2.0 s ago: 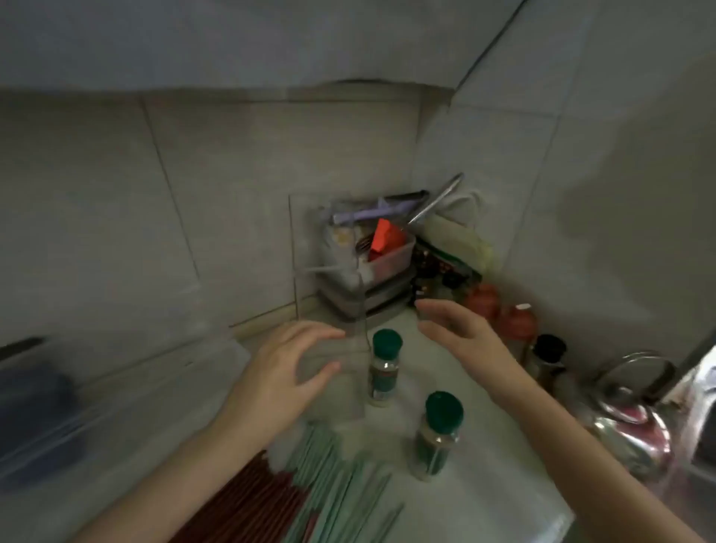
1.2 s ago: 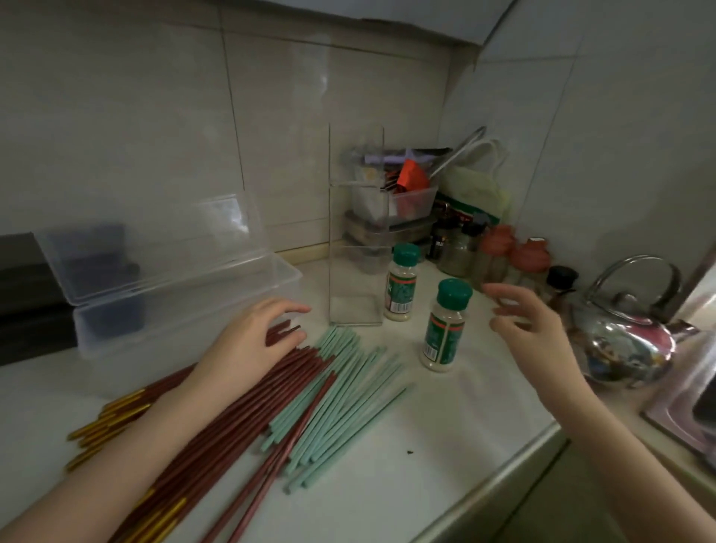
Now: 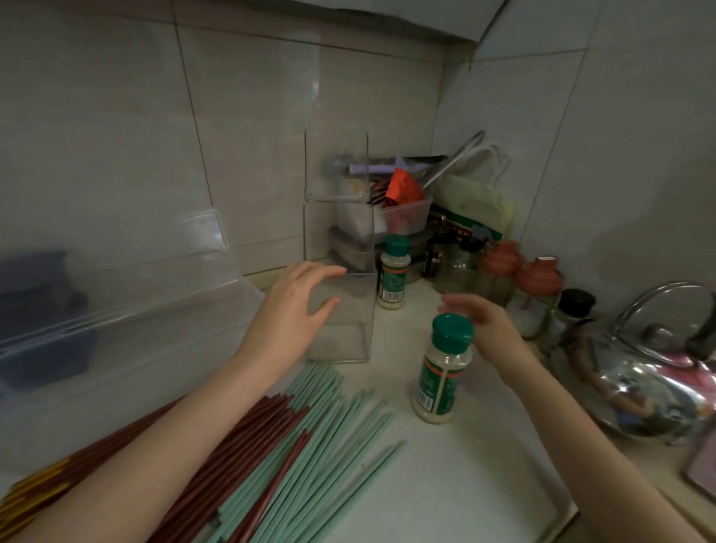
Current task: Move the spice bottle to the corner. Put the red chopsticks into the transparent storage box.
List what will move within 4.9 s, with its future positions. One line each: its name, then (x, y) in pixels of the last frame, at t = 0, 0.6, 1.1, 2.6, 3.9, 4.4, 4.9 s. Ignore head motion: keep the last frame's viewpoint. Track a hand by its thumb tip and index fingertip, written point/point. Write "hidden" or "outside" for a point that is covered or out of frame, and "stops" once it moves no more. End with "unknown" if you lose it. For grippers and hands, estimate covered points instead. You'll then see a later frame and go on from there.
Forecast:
green-capped spice bottle: (442, 369) (448, 286) (413, 268) stops
transparent storage box with hinged lid: (117, 341) (117, 341) (117, 341) (135, 338) (106, 348) stops
red chopstick with gold end: hidden hidden hidden hidden (97, 355) (137, 400) (137, 400)
red chopstick with gold end: hidden hidden hidden hidden hidden (171, 480) (188, 375)
left hand: (338, 295)/(345, 267) (339, 296)/(347, 268) (337, 296)/(346, 267) (97, 399)/(98, 355) (103, 355)/(123, 335) (137, 372)/(148, 359) (109, 512)/(130, 487)
right hand: (454, 330)/(443, 300) (428, 310)/(457, 293) (426, 292)/(445, 270) (213, 347)/(202, 332) (194, 462)/(196, 454) (225, 452)/(226, 444) (247, 361)/(239, 357)

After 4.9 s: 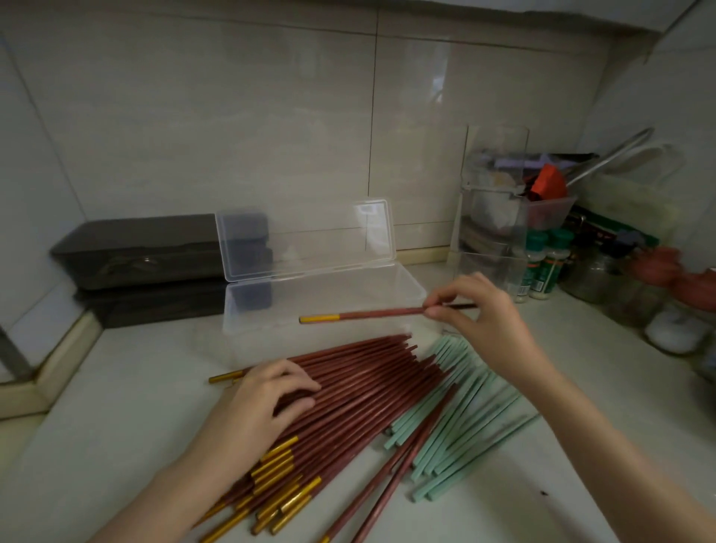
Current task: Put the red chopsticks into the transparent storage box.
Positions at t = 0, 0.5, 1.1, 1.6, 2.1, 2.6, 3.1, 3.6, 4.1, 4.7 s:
red chopstick with gold end: (389, 312) (319, 305) (325, 335) (325, 335) hidden hidden hidden hidden hidden hidden
red chopstick with gold end: hidden hidden (316, 370) (313, 285) (323, 336) (323, 336) (323, 336) hidden hidden hidden
red chopstick with gold end: hidden hidden hidden hidden hidden (358, 405) (346, 266) (321, 335) hidden hidden
red chopstick with gold end: hidden hidden hidden hidden hidden hidden hidden (321, 375) (316, 294) (326, 325)
left hand: (318, 401)/(330, 388) (315, 398)/(321, 390) (309, 381)/(321, 366) (303, 292)/(312, 281) (306, 295)/(316, 290) (316, 390)/(330, 372) (308, 390)/(324, 373) (310, 385)/(323, 370) (305, 299)/(317, 284) (310, 296)/(318, 285)
right hand: (425, 313)/(422, 307) (347, 293)/(346, 291) (389, 358)/(384, 355) (384, 398)/(375, 387) (382, 390)/(379, 377) (384, 395)/(380, 385) (388, 259)/(385, 253) (380, 291)/(373, 291) (383, 405)/(371, 391) (383, 402)/(379, 391)

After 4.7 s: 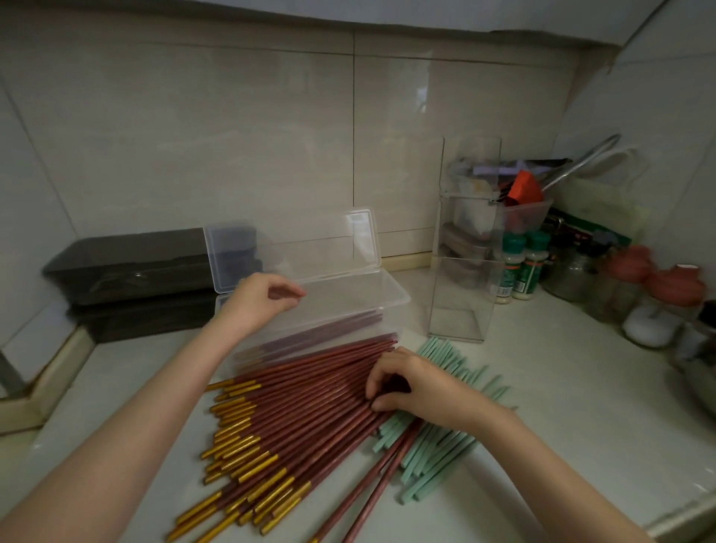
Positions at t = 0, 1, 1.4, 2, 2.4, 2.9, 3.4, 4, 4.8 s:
red chopstick with gold end: hidden hidden (302, 380) (294, 298) hidden hidden hidden hidden hidden
red chopstick with gold end: hidden hidden hidden hidden (338, 429) (370, 292) hidden hidden hidden
left hand: (297, 304)/(305, 294) (294, 401)/(307, 385) (290, 391)/(303, 376) (285, 306)/(293, 290) (294, 301)/(303, 294) (298, 413)/(306, 402) (293, 407)/(308, 388) (276, 334)/(286, 314) (294, 309)/(306, 295)
right hand: (368, 404)/(364, 394) (340, 292)/(336, 290) (363, 322)/(355, 319) (362, 414)/(358, 405) (367, 403)/(368, 397) (404, 289)/(399, 282) (346, 302)/(340, 302) (381, 397)/(373, 390) (373, 411)/(368, 402)

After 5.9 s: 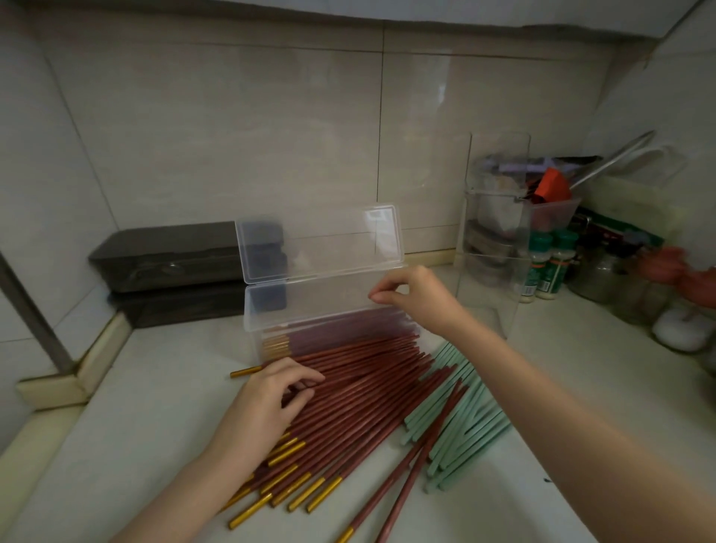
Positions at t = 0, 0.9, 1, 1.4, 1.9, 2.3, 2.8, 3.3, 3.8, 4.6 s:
red chopstick with gold end: hidden hidden hidden hidden (367, 420) (352, 290) hidden hidden hidden hidden
red chopstick with gold end: hidden hidden hidden hidden hidden hidden (331, 370) (320, 287) hidden hidden
red chopstick with gold end: hidden hidden hidden hidden hidden hidden hidden hidden (350, 418) (362, 290)
left hand: (315, 394)/(330, 381) (317, 302)/(324, 291) (320, 309)/(326, 300) (336, 317)/(349, 308) (331, 399)/(342, 386) (331, 404)/(344, 389) (321, 379)/(334, 366) (317, 293)/(323, 282) (328, 299)/(339, 287) (322, 402)/(331, 393)
right hand: (374, 296)/(372, 296) (394, 408)/(386, 395) (394, 408)/(387, 396) (392, 408)/(387, 390) (395, 390)/(395, 386) (387, 273)/(388, 274) (391, 330)/(388, 327) (378, 405)/(371, 395) (378, 403)/(375, 393) (410, 267)/(410, 265)

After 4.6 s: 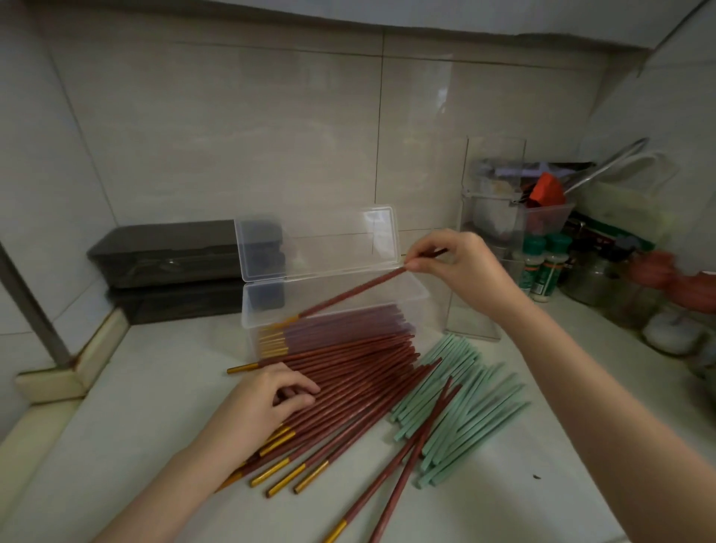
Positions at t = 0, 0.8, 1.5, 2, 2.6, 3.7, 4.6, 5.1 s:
red chopstick with gold end: hidden (315, 360) (314, 299) hidden hidden hidden hidden hidden
red chopstick with gold end: hidden hidden hidden (349, 416) (354, 280) hidden hidden hidden
red chopstick with gold end: hidden hidden hidden hidden (371, 414) (361, 424) (368, 294) hidden
left hand: (317, 398)/(326, 390) (304, 368)/(317, 358) (305, 306)/(315, 299) (317, 317)/(332, 309) (318, 410)/(329, 395) (302, 294)/(310, 290) (312, 404)/(324, 397) (312, 403)/(322, 391)
right hand: (405, 267)/(405, 265) (387, 348)/(384, 343) (373, 412)/(367, 398) (376, 403)/(376, 391) (389, 277)/(388, 270) (372, 417)/(367, 404) (387, 294)/(385, 292) (339, 298)/(335, 296)

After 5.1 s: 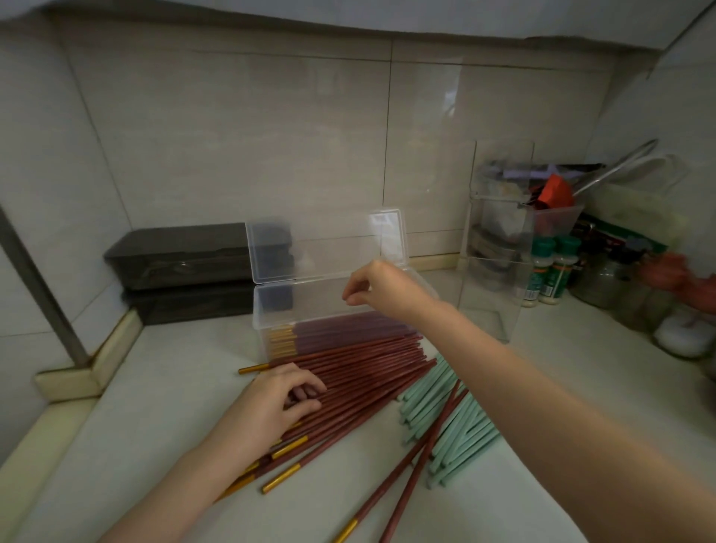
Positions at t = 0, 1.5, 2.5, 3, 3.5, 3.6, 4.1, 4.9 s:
red chopstick with gold end: hidden (354, 398) (372, 278) hidden hidden hidden hidden hidden
red chopstick with gold end: hidden hidden hidden (318, 396) (323, 332) (325, 306) (354, 309) hidden
red chopstick with gold end: hidden (353, 440) (353, 440) (353, 440) (353, 440) (353, 440) (347, 435) (372, 387)
left hand: (322, 404)/(332, 392) (324, 308)/(324, 304) (317, 398)/(324, 387) (318, 403)/(316, 395) (313, 340)/(312, 336) (318, 312)/(320, 307) (329, 311)/(332, 306) (311, 401)/(323, 394)
right hand: (349, 300)/(345, 297) (371, 383)/(371, 373) (374, 275)/(373, 271) (372, 297)/(366, 297) (370, 406)/(360, 391) (368, 405)/(360, 393) (370, 409)/(369, 408) (393, 367)/(395, 367)

